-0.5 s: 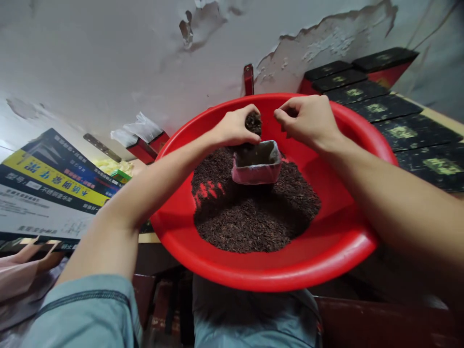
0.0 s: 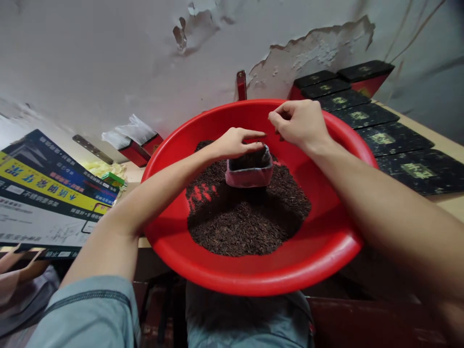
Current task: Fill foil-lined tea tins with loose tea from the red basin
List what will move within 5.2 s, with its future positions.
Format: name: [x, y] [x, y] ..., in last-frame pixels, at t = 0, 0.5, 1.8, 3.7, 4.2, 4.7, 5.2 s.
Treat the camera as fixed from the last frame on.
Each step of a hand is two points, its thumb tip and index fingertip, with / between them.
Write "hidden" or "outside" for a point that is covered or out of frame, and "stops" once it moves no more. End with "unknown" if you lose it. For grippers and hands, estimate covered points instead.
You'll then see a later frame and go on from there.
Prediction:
left hand: [258, 144]/[262, 134] [236, 224]/[221, 203] [245, 147]/[264, 135] unknown
right hand: [271, 115]/[270, 123] [266, 119]/[266, 127] [266, 118]/[266, 127] [266, 121]/[265, 129] [262, 119]/[265, 127] [267, 119]/[265, 126] [258, 147]/[261, 145]

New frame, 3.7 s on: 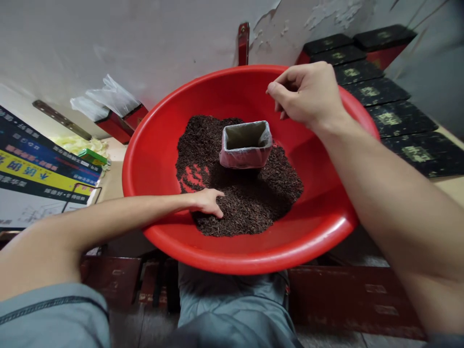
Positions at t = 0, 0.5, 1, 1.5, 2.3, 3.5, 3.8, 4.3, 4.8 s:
red foil-lined tea tin: [246, 146] [246, 146] [246, 146] [242, 149] [180, 180] stops
right hand: [270, 91]/[268, 101] [266, 87]/[268, 100] [271, 88]/[267, 98] [256, 125]/[260, 123] [197, 155]/[188, 152] [203, 162]/[210, 139] [208, 159]/[213, 142] [210, 158]/[212, 139] [213, 158]/[212, 141]

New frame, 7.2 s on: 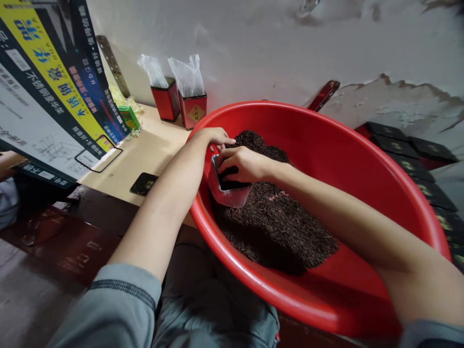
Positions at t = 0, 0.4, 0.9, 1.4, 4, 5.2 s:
left hand: [234, 146]/[230, 146] [234, 148]/[231, 146] [232, 145]/[228, 141] [234, 145]/[228, 143] [223, 152]/[229, 152] [231, 149]/[227, 148]
right hand: [223, 177]/[219, 177] [231, 161]/[225, 160] [276, 157]/[281, 149] [239, 186]/[246, 167] [224, 153]/[232, 154] [238, 149]/[251, 139]

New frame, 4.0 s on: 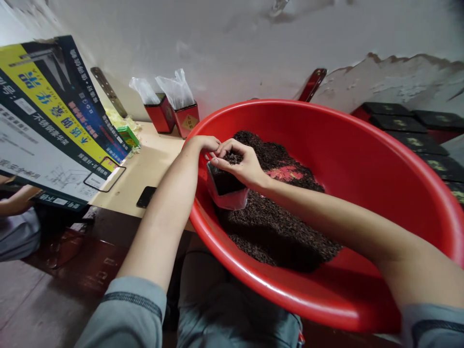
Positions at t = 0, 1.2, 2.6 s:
right hand: [212, 161]/[222, 160] [234, 152]/[246, 139] [220, 154]/[229, 141]

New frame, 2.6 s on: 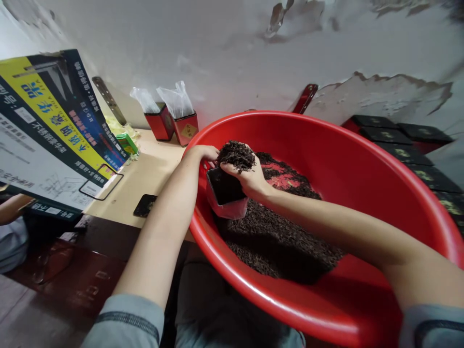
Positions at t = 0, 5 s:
red foil-lined tea tin: [227, 193] [238, 196]
left hand: [219, 167]/[223, 165] [251, 183]/[242, 164]

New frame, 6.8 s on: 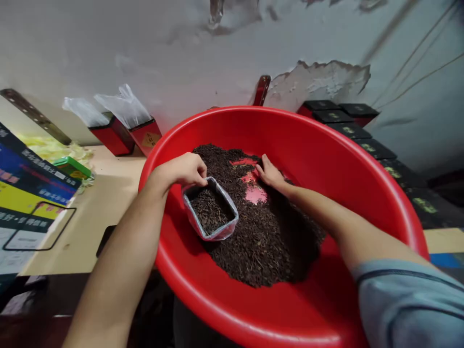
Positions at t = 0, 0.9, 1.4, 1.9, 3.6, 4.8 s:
left hand: [203, 183]/[202, 184] [194, 154]/[187, 165] [193, 156]/[188, 164] [189, 158]/[187, 164] [190, 160]/[189, 164] [189, 163]/[190, 166]
right hand: [254, 160]/[260, 154] [224, 151]/[222, 155] [223, 145]/[222, 145] unknown

